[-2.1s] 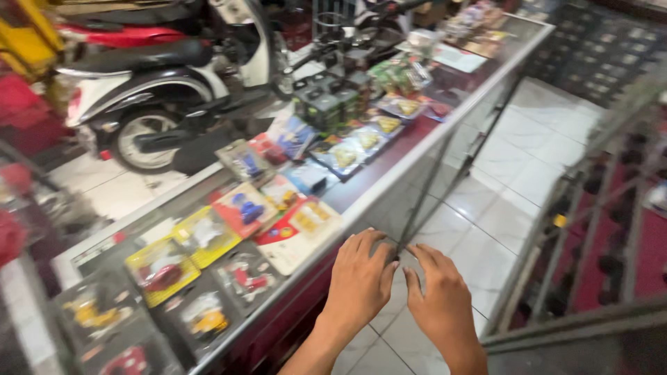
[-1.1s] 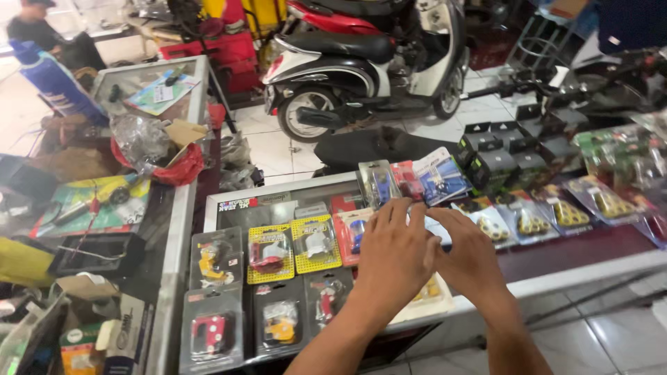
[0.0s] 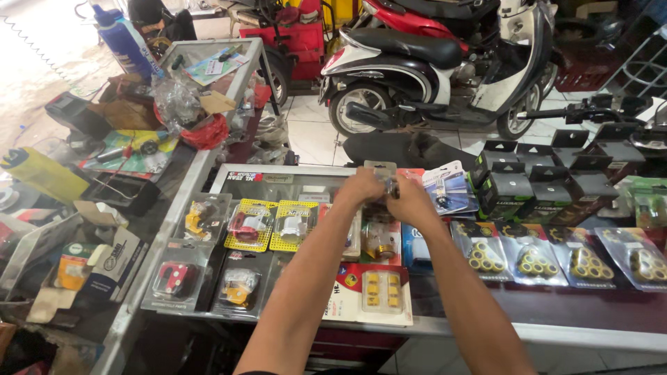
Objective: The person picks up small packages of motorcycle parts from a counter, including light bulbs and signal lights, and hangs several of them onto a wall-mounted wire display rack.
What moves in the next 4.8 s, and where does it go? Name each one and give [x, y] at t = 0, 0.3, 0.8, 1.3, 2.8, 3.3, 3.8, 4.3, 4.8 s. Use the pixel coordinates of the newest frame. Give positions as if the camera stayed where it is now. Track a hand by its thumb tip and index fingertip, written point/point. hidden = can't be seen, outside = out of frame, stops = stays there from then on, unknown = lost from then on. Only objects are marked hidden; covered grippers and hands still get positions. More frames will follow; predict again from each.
dark blister pack with blue part: [382, 181] [382, 183] [386, 168] [411, 160] [399, 311] outside outside outside outside
left hand: [384, 185]/[366, 177] [387, 193]/[369, 184] [388, 178]/[363, 167] [413, 182]/[393, 155] [393, 294]/[399, 277] outside outside outside outside
right hand: [386, 196]/[386, 182] [385, 195]/[388, 177] [401, 180]/[407, 164] [423, 190]/[442, 165] [407, 351]/[437, 317] outside outside outside outside

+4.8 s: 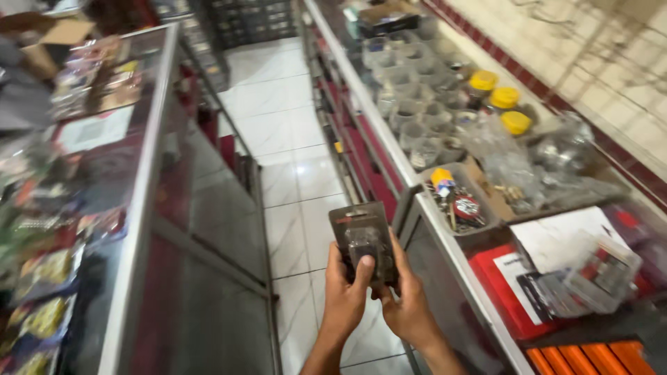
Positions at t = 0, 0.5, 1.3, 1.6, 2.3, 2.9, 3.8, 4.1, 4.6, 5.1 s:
dark blister pack with blue part: [364, 245] [392, 218] [597, 281] outside outside outside outside outside outside outside
left hand: [369, 255]/[363, 247] [390, 227]/[391, 210] [578, 305]/[589, 251] outside outside outside outside outside outside outside
right hand: [383, 284]/[391, 230] [407, 261]/[418, 222] outside outside outside outside outside outside outside outside

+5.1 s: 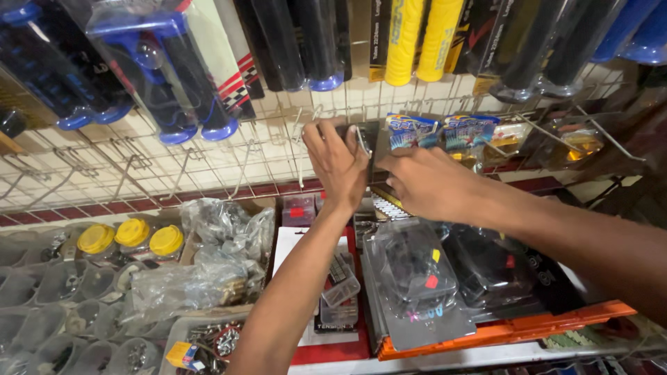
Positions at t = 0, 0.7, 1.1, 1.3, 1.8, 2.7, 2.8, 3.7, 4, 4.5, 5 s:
left hand: [356, 130]/[338, 128] [354, 143]/[352, 121] [354, 174]/[341, 134] [348, 211]/[340, 184] [320, 205]/[325, 175] [318, 214]/[323, 177] [322, 206]/[323, 178] [340, 310]/[325, 266] [302, 373]/[273, 341] outside outside
right hand: [400, 183]/[381, 167] [392, 184]/[375, 164] [397, 182]/[382, 164] [401, 193]/[387, 171] [405, 200]/[392, 174] [387, 229]/[374, 202] [387, 235]/[369, 203] [395, 349]/[361, 291] outside/[315, 360] outside outside

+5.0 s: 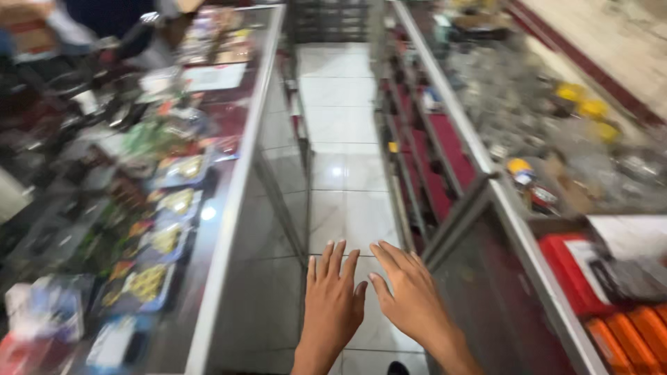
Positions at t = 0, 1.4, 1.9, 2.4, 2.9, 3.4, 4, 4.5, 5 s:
left hand: [363, 284]/[355, 253] outside outside outside outside outside outside outside outside
right hand: [373, 275]/[375, 246] outside/[162, 369] outside outside outside outside outside outside outside

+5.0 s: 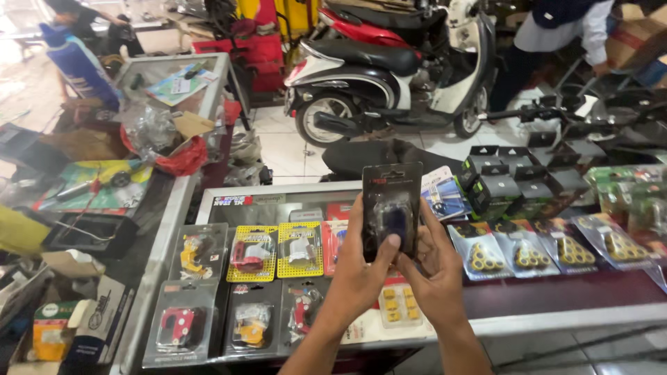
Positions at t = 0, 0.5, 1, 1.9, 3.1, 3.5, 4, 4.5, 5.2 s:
dark blister pack with blue part: [391, 211] [414, 262] outside outside hidden hidden hidden hidden hidden
left hand: [394, 237]/[368, 190] [417, 320]/[390, 243] outside/[522, 356] outside unknown
right hand: [396, 252]/[421, 198] [423, 314]/[452, 261] outside outside unknown

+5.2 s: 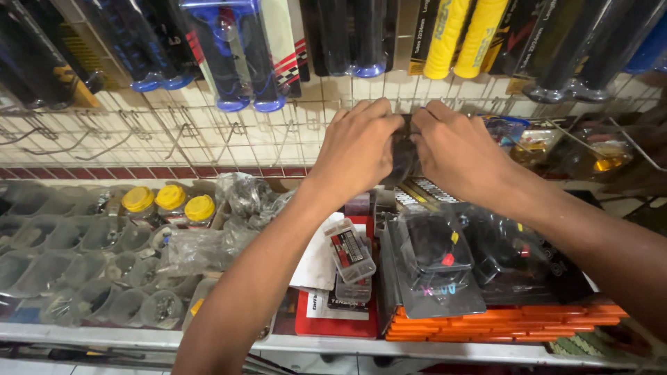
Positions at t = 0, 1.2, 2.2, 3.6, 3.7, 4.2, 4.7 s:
dark blister pack with blue part: [402, 149] [389, 151] [390, 155] [388, 155] [388, 155] [388, 155] hidden
left hand: [383, 145]/[396, 127] [374, 139]/[380, 116] [377, 135]/[382, 118] [338, 254]/[335, 213] [320, 277]/[313, 239] outside/[257, 347] outside
right hand: [420, 143]/[422, 130] [418, 145]/[415, 130] [429, 168]/[404, 157] [384, 309]/[360, 255] [366, 331]/[340, 278] outside/[279, 341] outside

